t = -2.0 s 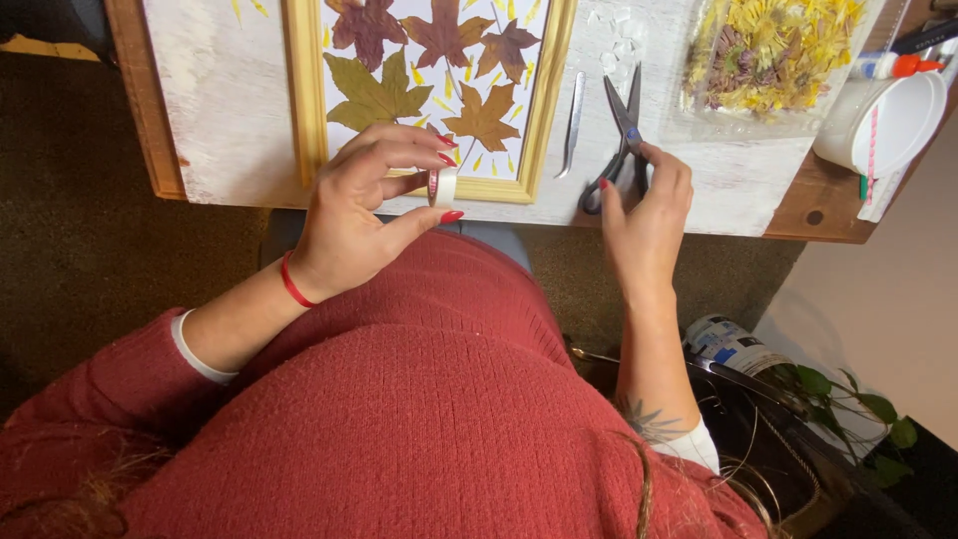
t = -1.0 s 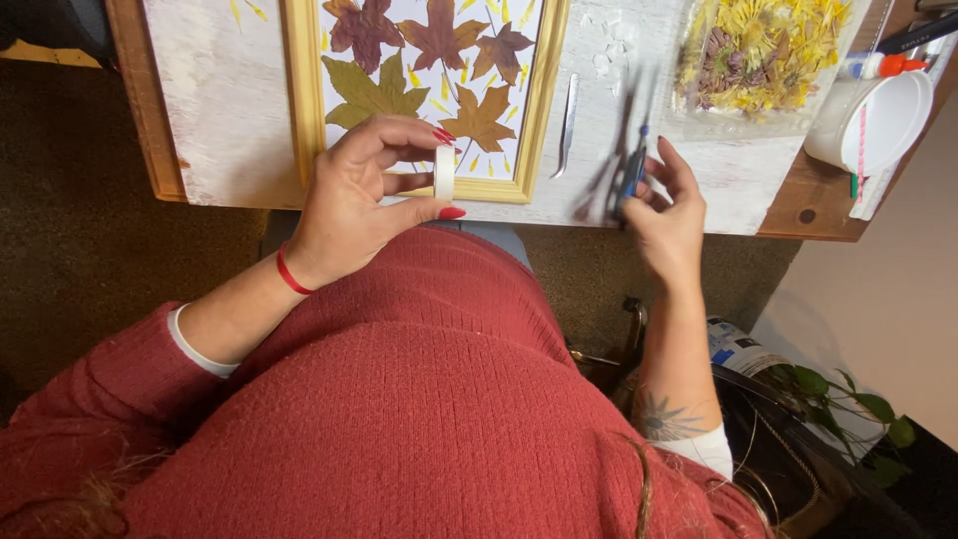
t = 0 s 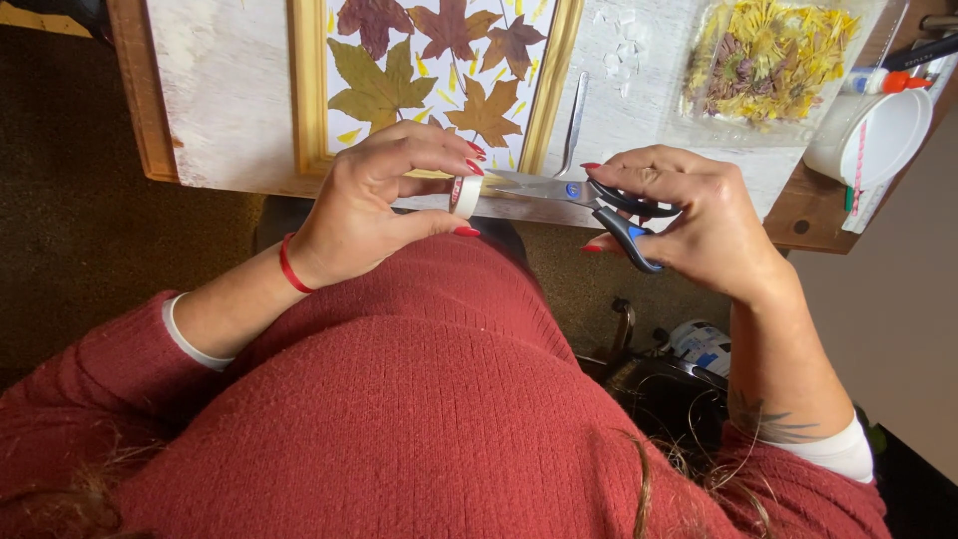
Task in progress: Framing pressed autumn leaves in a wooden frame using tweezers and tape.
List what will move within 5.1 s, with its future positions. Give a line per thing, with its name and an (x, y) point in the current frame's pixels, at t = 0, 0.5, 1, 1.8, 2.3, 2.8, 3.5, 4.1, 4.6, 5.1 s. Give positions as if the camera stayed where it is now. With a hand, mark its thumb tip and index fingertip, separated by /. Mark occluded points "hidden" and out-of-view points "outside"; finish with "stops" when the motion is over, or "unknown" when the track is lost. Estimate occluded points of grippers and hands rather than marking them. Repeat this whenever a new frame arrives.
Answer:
white tape roll: (465, 196) (470, 199) (470, 200) (465, 188) (457, 184) (258, 90) (269, 92) stops
black and blue scissors: (581, 196) (572, 196) (566, 193) (557, 197) (552, 191) (559, 169) (544, 203) (547, 198) (646, 170) (639, 163)
small piece of tape: hidden hidden hidden hidden hidden hidden hidden (451, 154) (481, 125) (513, 141)
left hand: (460, 222)/(473, 171) (467, 225)/(478, 177) (469, 226)/(476, 176) (458, 216)/(465, 154) (453, 221)/(454, 120) (280, 113)/(242, 56) (429, 174)/(441, 156) (437, 164)/(440, 157) (446, 132)/(469, 124) (488, 157)/(506, 144)
right hand: (615, 236)/(594, 172) (612, 240)/(584, 171) (610, 239)/(583, 172) (569, 266)/(560, 174) (556, 267)/(552, 169) (566, 201)/(583, 130) (562, 258)/(544, 177) (601, 241)/(550, 171) (608, 205)/(661, 165) (603, 197)/(659, 158)

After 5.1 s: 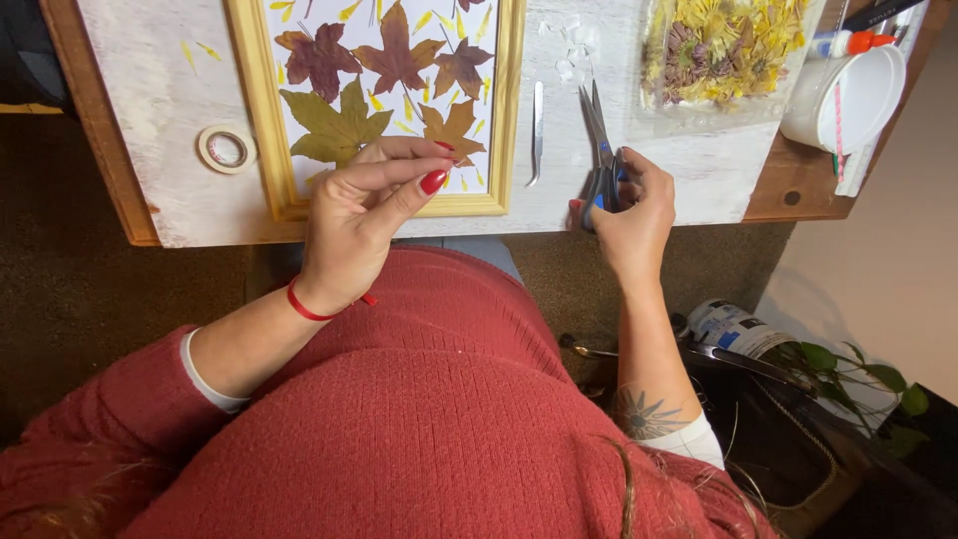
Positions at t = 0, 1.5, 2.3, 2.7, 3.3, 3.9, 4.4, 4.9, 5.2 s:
small piece of tape: (454, 165) (464, 178) (458, 170) (454, 167) (450, 159) (440, 155) (431, 161) (426, 159) (424, 157)
left hand: (431, 184)/(447, 169) (442, 200)/(459, 181) (430, 188)/(448, 171) (429, 186)/(447, 174) (439, 184)/(441, 155) (410, 171)/(429, 155) (417, 172)/(431, 162) (413, 171)/(425, 166) (404, 168)/(421, 152)
right hand: (577, 199)/(627, 152) (486, 186)/(504, 127) (476, 187)/(510, 117) (470, 181)/(502, 120) (485, 193)/(495, 122) (470, 184)/(496, 127) (443, 185)/(491, 116) (437, 179)/(487, 113) (437, 180)/(487, 114)

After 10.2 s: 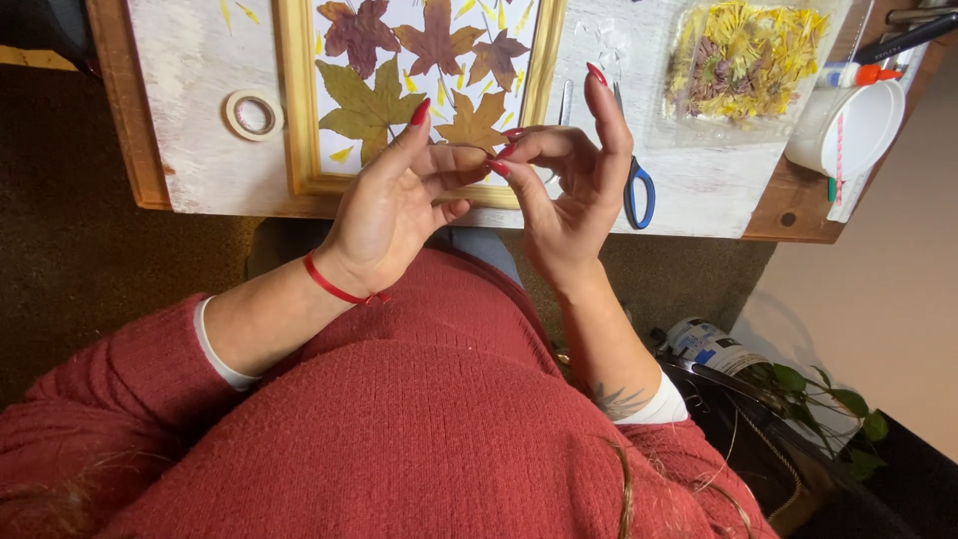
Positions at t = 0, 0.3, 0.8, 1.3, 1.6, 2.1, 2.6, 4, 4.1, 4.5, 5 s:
small piece of tape: (493, 159) (494, 167) (487, 171) (483, 160) (483, 151) (488, 159) (482, 156) (474, 151) stops
left hand: (410, 121)/(469, 156) (406, 118)/(461, 143) (413, 118)/(465, 144) (429, 143)/(467, 149) (458, 164)/(479, 147) (474, 175)/(487, 145) (466, 173)/(477, 143) (466, 165)/(476, 151) (465, 166)/(475, 152) (464, 165)/(474, 147) (462, 164)/(472, 142)
right hand: (501, 161)/(603, 85) (500, 165)/(591, 98) (493, 171)/(575, 107) (491, 169)/(583, 106) (509, 171)/(557, 110) (505, 173)/(559, 102) (498, 173)/(562, 96) (490, 162)/(548, 79) (491, 162)/(550, 80) (489, 162)/(548, 80) (496, 170)/(535, 94)

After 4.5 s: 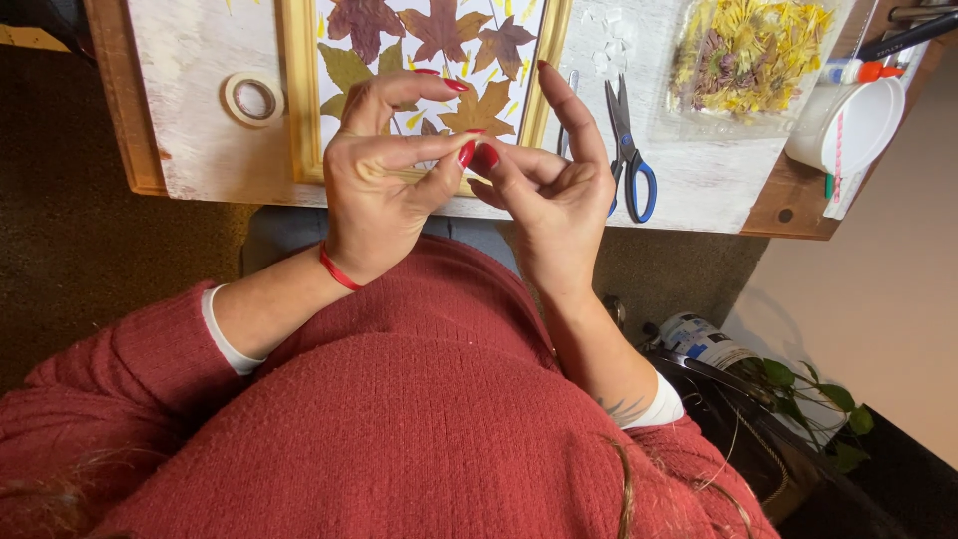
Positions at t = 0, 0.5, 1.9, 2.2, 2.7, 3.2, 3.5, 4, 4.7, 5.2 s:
metal tweezers: (567, 114) (567, 114) (567, 114) (567, 114) (589, 99) (598, 85) (544, 98) (524, 99) stops
small piece of tape: (476, 141) (479, 139) (454, 135) hidden hidden hidden hidden hidden hidden hidden
left hand: (466, 157)/(476, 138) (464, 156)/(475, 133) (429, 160)/(450, 140) (412, 185)/(435, 155) (442, 219)/(460, 176) (451, 210)/(483, 187) stops
right hand: (491, 154)/(552, 71) (498, 162)/(539, 84) (624, 110)/(628, 104) (611, 107)/(612, 96) (565, 125)/(577, 124) (564, 135)/(598, 88) (521, 137)/(526, 120) (506, 137)/(511, 118) stops

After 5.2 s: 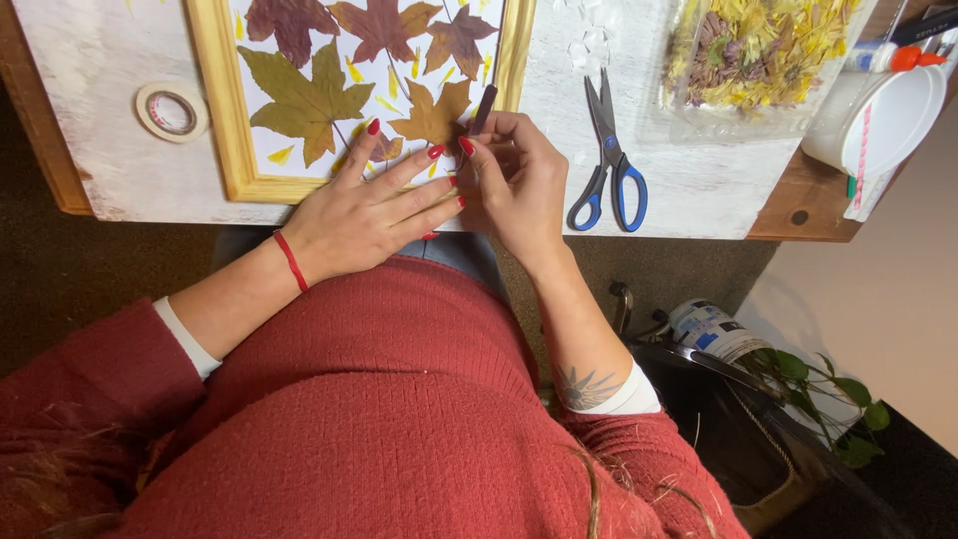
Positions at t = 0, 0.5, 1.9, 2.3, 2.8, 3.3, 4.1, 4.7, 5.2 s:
metal tweezers: (474, 130) (483, 127) (488, 129) (481, 123) (462, 126) (565, 114) (595, 132) (530, 158) (534, 162)
left hand: (427, 228)/(455, 201) (428, 236)/(454, 202) (426, 239)/(449, 193) (426, 239)/(448, 193) (428, 241)/(448, 192) (427, 236)/(440, 186) (404, 202)/(422, 168) (364, 176)/(433, 169) (358, 178)/(437, 165)
right hand: (475, 144)/(479, 126) (484, 143)/(489, 125) (487, 146)/(493, 130) (483, 136)/(487, 117) (466, 138)/(471, 121) (556, 126)/(564, 113) (581, 136)/(600, 130) (515, 166)/(530, 148) (510, 169)/(533, 152)

